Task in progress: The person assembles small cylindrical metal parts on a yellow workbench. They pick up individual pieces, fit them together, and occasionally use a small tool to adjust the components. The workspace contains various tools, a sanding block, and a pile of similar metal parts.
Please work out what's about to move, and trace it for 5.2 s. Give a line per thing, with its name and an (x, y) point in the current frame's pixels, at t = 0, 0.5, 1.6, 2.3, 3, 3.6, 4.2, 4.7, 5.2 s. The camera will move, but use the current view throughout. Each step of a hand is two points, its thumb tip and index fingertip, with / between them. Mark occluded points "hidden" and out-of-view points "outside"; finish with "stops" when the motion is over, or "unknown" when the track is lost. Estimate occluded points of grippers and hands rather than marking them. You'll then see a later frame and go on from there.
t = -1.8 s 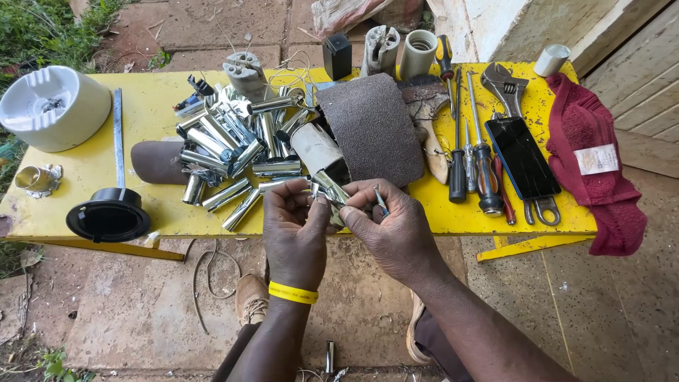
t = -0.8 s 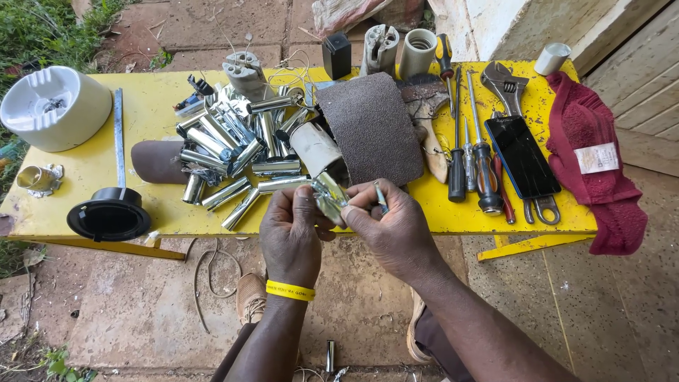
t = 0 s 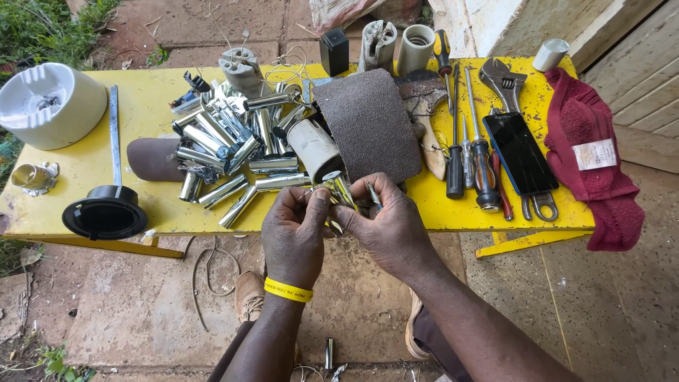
shiny metal foil roll: (339, 193) (339, 195) (344, 192) (359, 180) (336, 190) (335, 186) (325, 189) (296, 199) (265, 206)
small blue-handled blade: (373, 195) (382, 190) (381, 188) (389, 181) (392, 183) (391, 183) (393, 181) (396, 176) (338, 193)
curled foil piece: hidden hidden hidden hidden hidden hidden hidden (356, 179) (293, 197)
left hand: (322, 191)/(320, 204) (315, 185)/(314, 197) (291, 183)/(293, 193) (250, 165)/(253, 146) (330, 181)/(328, 165) (333, 186)/(327, 157) (341, 188)/(320, 172) (300, 177)/(303, 166) (274, 176)/(279, 192)
right hand: (333, 210)/(350, 195) (336, 196)/(345, 177) (337, 194)/(343, 183) (342, 187)/(354, 179) (352, 182)/(357, 178) (357, 176)/(362, 172) (364, 178)/(364, 179) (365, 172)/(369, 174) (307, 190)/(309, 186)

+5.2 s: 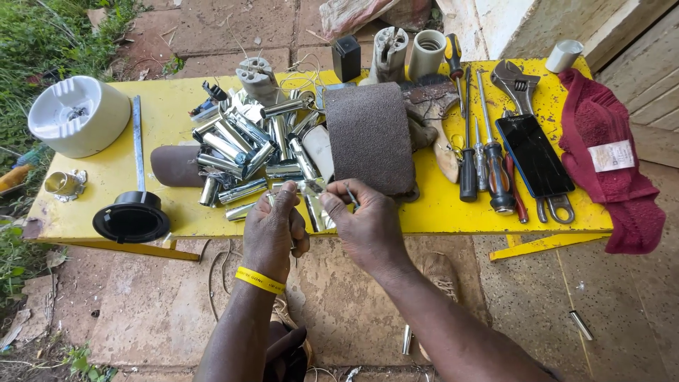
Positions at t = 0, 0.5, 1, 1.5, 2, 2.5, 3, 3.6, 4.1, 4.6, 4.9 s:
shiny metal foil roll: (282, 212) (275, 214) (314, 215) (343, 210) (354, 208) (353, 209) (347, 208) (345, 202) (345, 207) stops
small blue-handled blade: (352, 198) (370, 196) (369, 201) (386, 187) (395, 183) (392, 186) (387, 189) (383, 191) (386, 190) (382, 180) (369, 182)
curled foil piece: (316, 206) (288, 185) stops
left hand: (290, 183)/(295, 198) (274, 178)/(288, 194) (305, 196)/(339, 177) (333, 199)/(344, 197) (339, 204)/(344, 189) (334, 196)/(342, 194) (324, 195)/(333, 195) (325, 196)/(327, 182) (337, 208)/(332, 172) (328, 196)/(329, 172) (329, 197)/(329, 172)
right hand: (322, 197)/(324, 192) (348, 187)/(340, 179) (333, 200)/(327, 184) (352, 196)/(354, 183) (352, 190)/(357, 181) (348, 196)/(355, 185) (349, 193)/(348, 180) (342, 201)/(344, 184) (350, 199)/(351, 188) (375, 186)/(357, 186) (364, 188)/(350, 178)

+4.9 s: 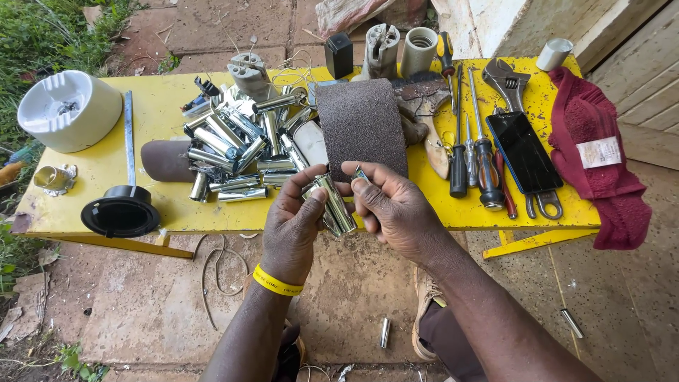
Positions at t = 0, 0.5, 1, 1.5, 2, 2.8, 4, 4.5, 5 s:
shiny metal foil roll: (334, 204) (337, 202) (335, 193) (332, 190) (336, 192) (343, 198) (338, 183) (344, 187) (342, 192)
small blue-handled blade: (362, 177) (365, 197) (367, 191) (371, 189) (368, 189) (370, 189) (370, 187) (379, 184) (369, 210)
left hand: (321, 192)/(322, 168) (323, 191)/(323, 165) (336, 201)/(324, 162) (316, 186)/(312, 179) (322, 192)/(323, 192) (325, 196)/(318, 194) (342, 195)/(342, 197) (335, 193)/(337, 194) (338, 192)/(329, 200)
right hand: (357, 183)/(343, 173) (363, 193)/(346, 187) (340, 203)/(343, 189) (341, 204)/(345, 187) (347, 188)/(343, 183) (348, 192)/(344, 184) (345, 188)/(353, 170) (354, 180)/(353, 169) (354, 174)/(345, 176)

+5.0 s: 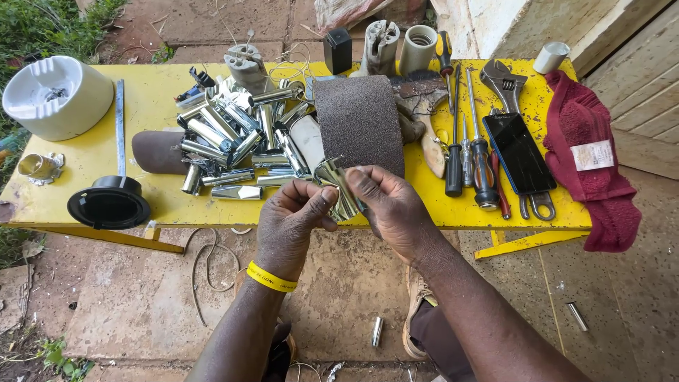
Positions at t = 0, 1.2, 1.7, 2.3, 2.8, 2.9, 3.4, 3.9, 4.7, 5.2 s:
shiny metal foil roll: (337, 188) (329, 183) (320, 188) (333, 177) (330, 183) (332, 182) (332, 182) (344, 181) (342, 175) (332, 185)
small blue-handled blade: (364, 207) (361, 192) (349, 203) (363, 189) (361, 186) (360, 182) (366, 175) (364, 176) (369, 180) (357, 192)
curled foil piece: hidden hidden hidden hidden hidden hidden hidden (305, 189) (257, 184) (193, 273)
left hand: (334, 188)/(324, 196) (321, 187)/(316, 189) (309, 185)/(305, 189) (333, 187)/(325, 179) (321, 185)/(320, 186) (318, 185)/(317, 185) (307, 178)/(302, 184) (290, 180)/(287, 186) (252, 175)/(258, 170) (317, 189)/(318, 176)
right hand: (350, 170)/(341, 172) (329, 206)/(340, 187) (321, 213)/(333, 205) (335, 198)/(349, 192) (334, 193)/(348, 187) (337, 188)/(346, 184) (347, 179)/(349, 178) (343, 184)/(342, 176) (334, 187)/(342, 170) (324, 202)/(341, 190)

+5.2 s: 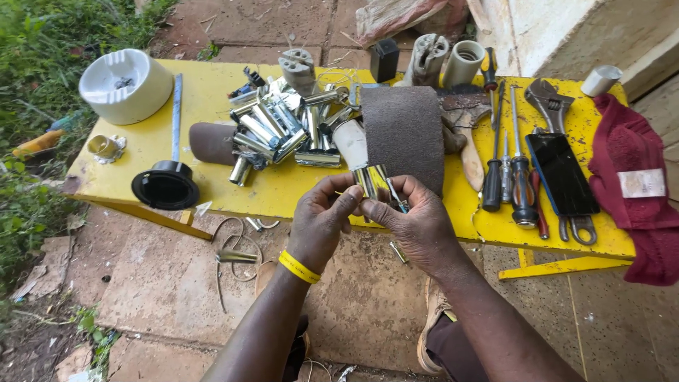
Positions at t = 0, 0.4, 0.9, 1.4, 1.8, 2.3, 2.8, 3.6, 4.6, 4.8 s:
shiny metal foil roll: (372, 188) (364, 198) (535, 125) (419, 189) (389, 204) (392, 206) (385, 205) (387, 201) (393, 199) (407, 204)
small blue-handled blade: (396, 196) (392, 196) (423, 194) (455, 191) (417, 215) (420, 201) (411, 206) (412, 211) (421, 202) (426, 195)
curled foil piece: hidden hidden hidden hidden hidden hidden hidden hidden (372, 217) (346, 201)
left hand: (358, 190)/(359, 178) (359, 192)/(363, 183) (523, 133)/(522, 104) (405, 188)/(396, 173) (387, 194)/(384, 194) (371, 192)/(384, 198) (371, 196)/(376, 199) (384, 196)/(369, 199) (367, 198)/(348, 203) (340, 182)/(325, 188)
right hand: (364, 203)/(380, 193) (364, 198)/(371, 196) (537, 140)/(524, 136) (431, 190)/(422, 172) (399, 215)/(388, 189) (391, 201)/(397, 189) (385, 211)/(395, 194) (386, 216)/(386, 185) (388, 202)/(389, 198) (405, 191)/(396, 196)

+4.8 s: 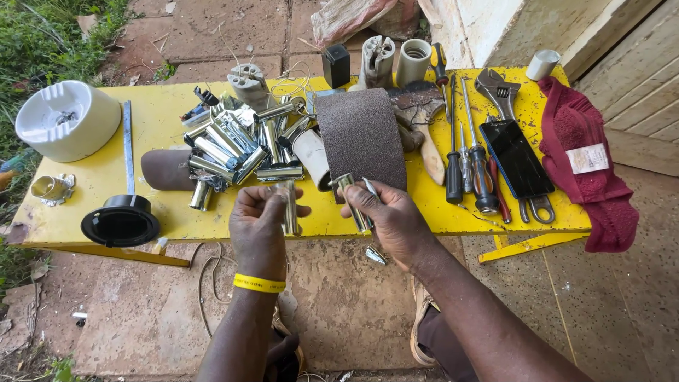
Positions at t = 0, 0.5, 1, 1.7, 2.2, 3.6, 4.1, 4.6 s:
shiny metal foil roll: (354, 202) (348, 197) (373, 185) (356, 183) (343, 193) (330, 205) stops
small blue-handled blade: (371, 190) (377, 188) (395, 171) (392, 181) (377, 190) (361, 208) (343, 194) (342, 191)
curled foil piece: (287, 207) (284, 183) (284, 193) stops
left hand: (284, 188)/(270, 196) (282, 199)/(262, 174) (297, 214)/(276, 182) (347, 208)/(334, 182) (336, 208)/(332, 185) (326, 200)/(327, 182) (327, 203)/(324, 183) (329, 205)/(319, 174)
right hand: (349, 188)/(344, 195) (353, 183)/(349, 179) (374, 169)/(368, 172) (354, 190)/(358, 174) (338, 190)/(333, 180) (357, 199)/(347, 202) (354, 196)/(346, 191) (345, 193)/(338, 180)

